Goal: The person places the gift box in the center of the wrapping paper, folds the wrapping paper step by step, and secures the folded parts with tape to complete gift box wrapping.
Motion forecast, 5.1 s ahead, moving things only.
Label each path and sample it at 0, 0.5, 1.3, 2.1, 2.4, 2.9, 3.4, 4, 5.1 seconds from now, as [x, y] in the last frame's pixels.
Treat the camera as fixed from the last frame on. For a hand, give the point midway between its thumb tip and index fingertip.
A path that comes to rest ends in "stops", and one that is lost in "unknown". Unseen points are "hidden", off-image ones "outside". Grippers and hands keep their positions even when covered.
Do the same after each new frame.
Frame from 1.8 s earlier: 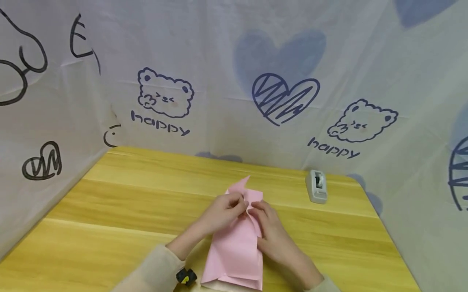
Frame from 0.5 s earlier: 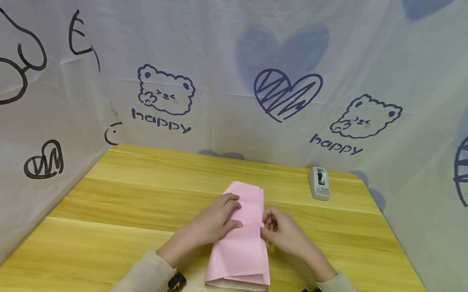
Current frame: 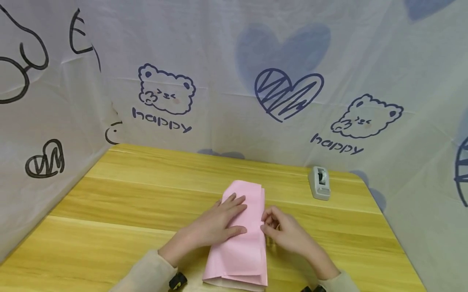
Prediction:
left hand: [245, 213] [244, 215] [235, 180] [228, 182] [224, 183] [221, 183] [225, 189] [224, 193] [225, 183]
right hand: [259, 220] [251, 210] [250, 213] stops

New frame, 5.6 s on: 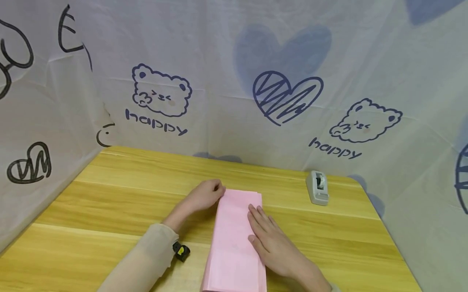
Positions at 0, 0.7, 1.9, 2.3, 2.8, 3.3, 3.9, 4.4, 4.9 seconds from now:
gift box in pink wrapping paper: [238, 238] [236, 234] [238, 229] stops
left hand: [223, 189] [218, 190] [210, 232] [211, 235] [209, 238] [208, 239] [207, 249] [203, 253] [202, 262]

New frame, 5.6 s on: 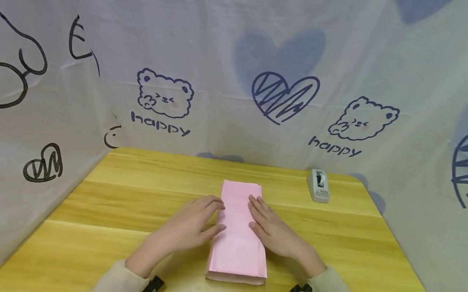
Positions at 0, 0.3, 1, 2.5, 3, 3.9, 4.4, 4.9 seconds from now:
left hand: [225, 216] [239, 209] unknown

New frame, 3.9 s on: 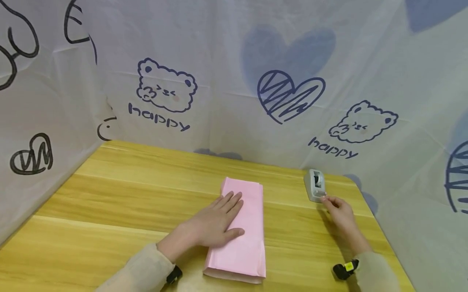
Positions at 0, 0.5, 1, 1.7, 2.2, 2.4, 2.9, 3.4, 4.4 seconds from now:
piece of clear tape: [321, 195] [321, 195] [320, 200] [322, 205] [325, 203] [325, 207] [321, 204] [289, 202] [260, 216]
right hand: [317, 195] [316, 195] [316, 200] [315, 204] [319, 203] [320, 205] [313, 203] [285, 200] [258, 216]

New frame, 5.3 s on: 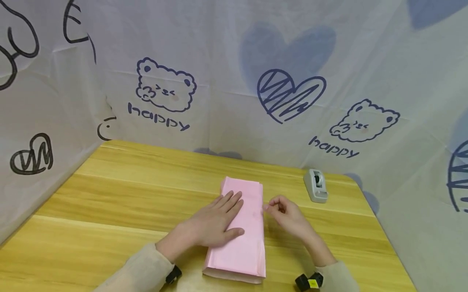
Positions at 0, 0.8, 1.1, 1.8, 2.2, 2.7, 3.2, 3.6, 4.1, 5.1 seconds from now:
gift box in pink wrapping paper: hidden hidden hidden [238, 225] [238, 225] [240, 224] [240, 206] stops
right hand: [261, 206] [259, 209] [257, 211] [256, 211] [253, 213] [252, 212] [249, 198] [246, 203] stops

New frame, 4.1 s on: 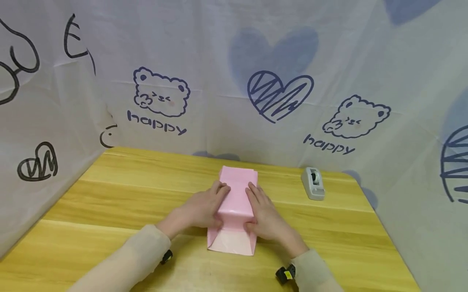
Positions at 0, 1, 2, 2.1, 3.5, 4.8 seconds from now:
left hand: [226, 201] [227, 200] [218, 199] [215, 204] [210, 224] [211, 231]

